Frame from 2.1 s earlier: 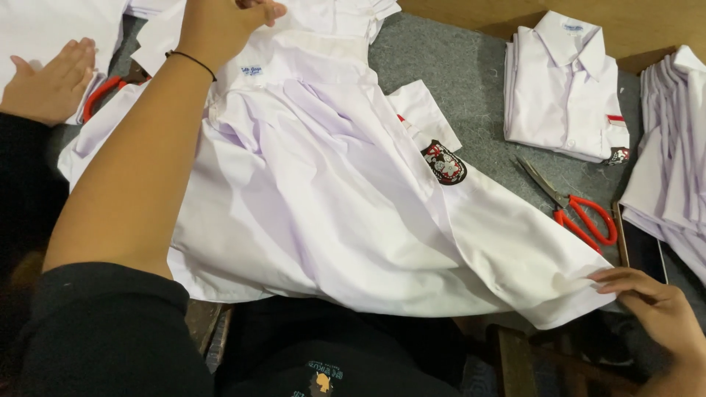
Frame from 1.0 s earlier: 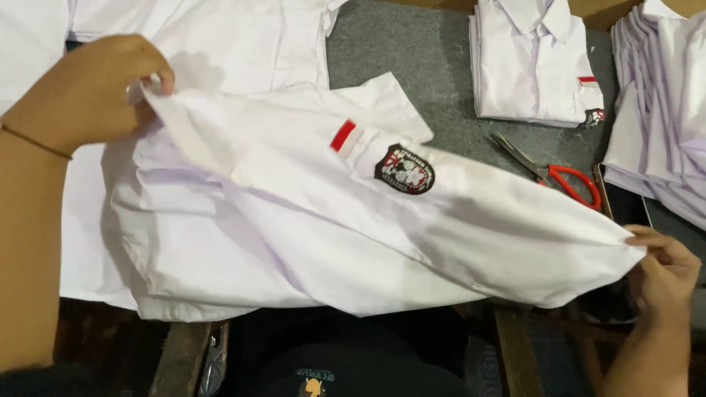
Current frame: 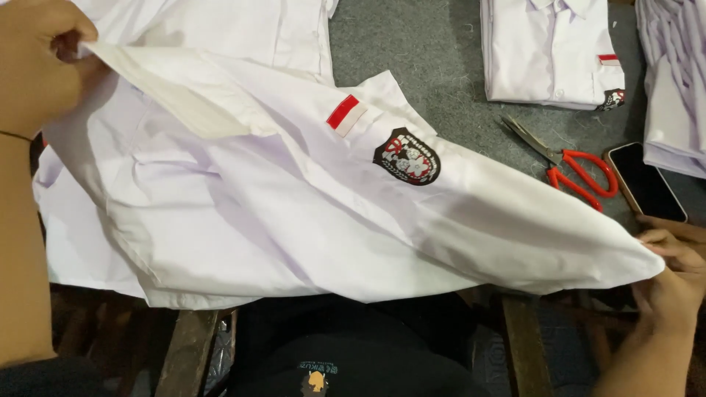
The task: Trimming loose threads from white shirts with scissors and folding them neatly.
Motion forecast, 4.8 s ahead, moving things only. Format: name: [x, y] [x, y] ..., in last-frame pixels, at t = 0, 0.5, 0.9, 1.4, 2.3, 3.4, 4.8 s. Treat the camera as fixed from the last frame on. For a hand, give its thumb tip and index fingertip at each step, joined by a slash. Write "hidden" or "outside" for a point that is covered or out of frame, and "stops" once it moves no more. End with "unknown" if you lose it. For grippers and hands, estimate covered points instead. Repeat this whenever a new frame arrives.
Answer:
white shirt with pocket badge: [336, 193] [328, 212] [336, 208] [336, 184] [328, 176] stops
left hand: [85, 71]/[84, 65] [295, 49]/[304, 47] [354, 115]/[332, 98] [323, 29]/outside [371, 210]/[381, 216] [485, 260]/[489, 209] [502, 265]/[502, 209]
right hand: [631, 258]/[646, 250] [604, 281]/[599, 275] [610, 274]/[610, 271] [615, 206]/[609, 195] [587, 186]/[586, 187] [535, 186]/[524, 181] [553, 182]/[542, 181]

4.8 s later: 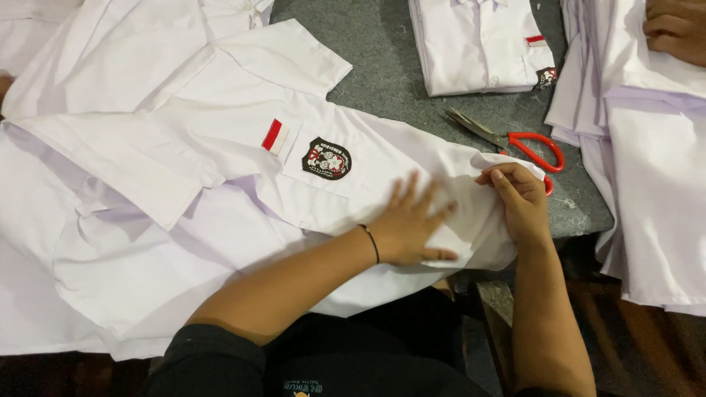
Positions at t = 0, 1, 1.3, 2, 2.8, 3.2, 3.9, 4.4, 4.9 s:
white shirt with pocket badge: [281, 204] [283, 206] [282, 206] [285, 206] [286, 205] [287, 205] [287, 204] [283, 200] [275, 182]
left hand: [457, 263]/[452, 206] [473, 279]/[477, 253] [478, 316]/[485, 291] [455, 214]/[460, 208] [456, 250]/[452, 242] [467, 243]/[454, 237] [461, 286]/[438, 274] [404, 220]/[403, 217] [359, 204]/[363, 197]

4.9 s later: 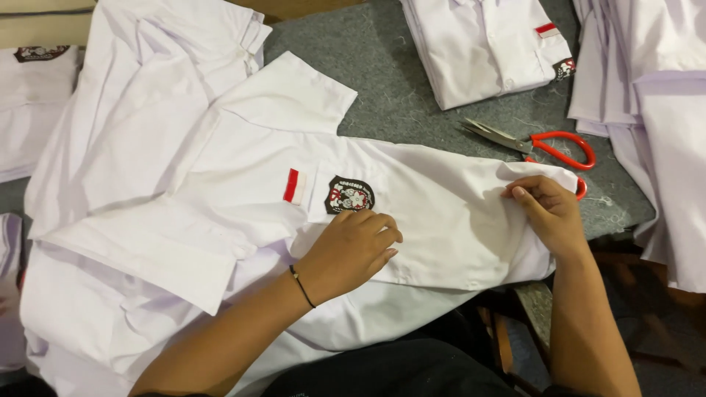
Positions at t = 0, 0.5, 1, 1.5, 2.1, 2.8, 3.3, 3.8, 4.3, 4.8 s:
white shirt with pocket badge: [303, 237] [303, 241] [315, 249] [332, 244] [333, 207] [319, 218] [321, 211] [311, 202] stops
left hand: [394, 252]/[397, 243] [375, 289]/[392, 253] [241, 158]/[233, 127] [239, 112]/[208, 127] [303, 158]/[300, 115] [321, 156]/[304, 152] [329, 121]/[329, 126] [311, 106]/[312, 111] [323, 114]/[322, 115] [327, 117]/[323, 117]
right hand: [516, 189]/[510, 186] [532, 179]/[525, 171] [545, 176]/[547, 170] [590, 151]/[597, 156] [570, 161]/[588, 134] [488, 253]/[475, 246] [451, 221]/[446, 213] [350, 131]/[346, 117] stops

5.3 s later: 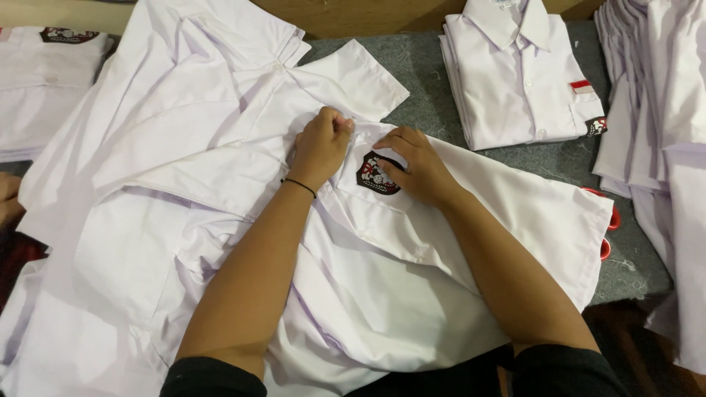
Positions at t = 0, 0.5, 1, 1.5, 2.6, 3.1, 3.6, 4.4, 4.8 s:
red-handled scissors: [610, 224] [610, 224] [604, 211] [598, 198] [665, 209] [544, 196] [387, 199] [382, 178] [385, 176]
right hand: [381, 162]/[375, 148] [381, 165]/[377, 151] [582, 186]/[580, 176] [613, 239]/[612, 204] [654, 254]/[693, 222] [619, 216]/[497, 214] [416, 170]/[363, 229] [416, 155]/[362, 211] [423, 154]/[369, 209]

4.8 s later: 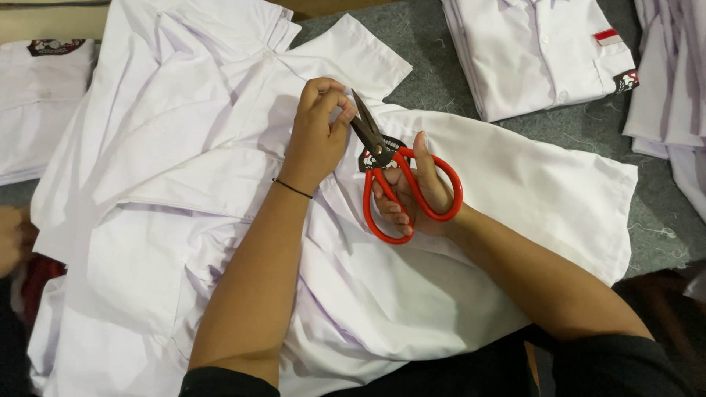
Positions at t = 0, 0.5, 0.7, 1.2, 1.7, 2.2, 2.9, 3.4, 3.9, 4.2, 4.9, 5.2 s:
red-handled scissors: [389, 161] [396, 156] [409, 144] [431, 131] [451, 123] [438, 140] [432, 123] [420, 121] [417, 121] [450, 80] [537, 118] [485, 150]
left hand: [350, 104]/[343, 115] [348, 104]/[344, 116] [332, 98]/[332, 105] [330, 118]/[344, 108] [348, 124]/[351, 112] [350, 115]/[346, 118] [343, 116]/[347, 121] [340, 117]/[345, 122] [336, 112]/[342, 119] [307, 98]/[312, 102] [329, 181]/[332, 180] [325, 182]/[330, 180]
right hand: [428, 135]/[374, 199] [435, 133]/[385, 193] [457, 126]/[388, 174] [462, 131]/[406, 157] [426, 153]/[442, 132] [422, 182]/[456, 139] [432, 168]/[452, 117] [419, 151]/[474, 128] [413, 156]/[470, 128] [433, 119]/[476, 85] [519, 138]/[542, 149] [467, 200]/[500, 156]

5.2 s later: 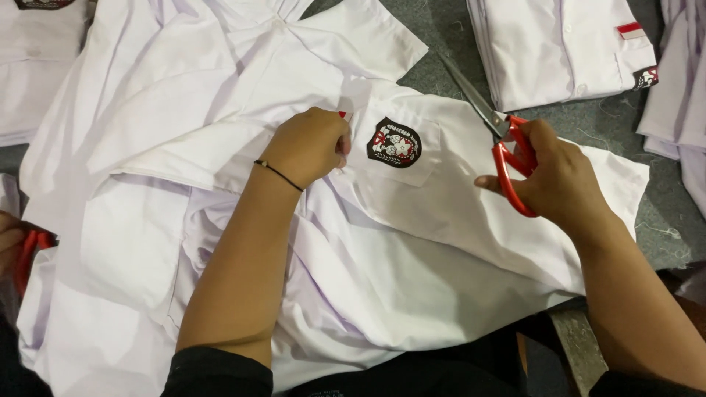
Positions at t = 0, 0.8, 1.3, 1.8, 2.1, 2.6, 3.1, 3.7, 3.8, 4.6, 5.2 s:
red-handled scissors: [504, 137] [449, 170] [438, 172] [421, 175] [418, 179] [421, 181] [422, 180] [424, 180] [425, 176] [467, 178] [459, 215]
left hand: [334, 162]/[339, 160] [315, 148]/[332, 153] [320, 155]/[331, 167] [317, 157]/[323, 165] [317, 149]/[316, 156] [317, 152]/[317, 155] [311, 150]/[322, 157] [307, 151]/[322, 162] [308, 153]/[323, 162] [321, 156]/[337, 163] [338, 160]/[341, 161]
right hand: [481, 188]/[519, 144] [443, 221]/[459, 158] [435, 224]/[451, 158] [423, 221]/[440, 165] [425, 220]/[438, 172] [435, 217]/[447, 175] [429, 210]/[459, 185] [425, 219]/[448, 172] [423, 228]/[450, 165] [453, 225]/[482, 195] [497, 239]/[435, 230]

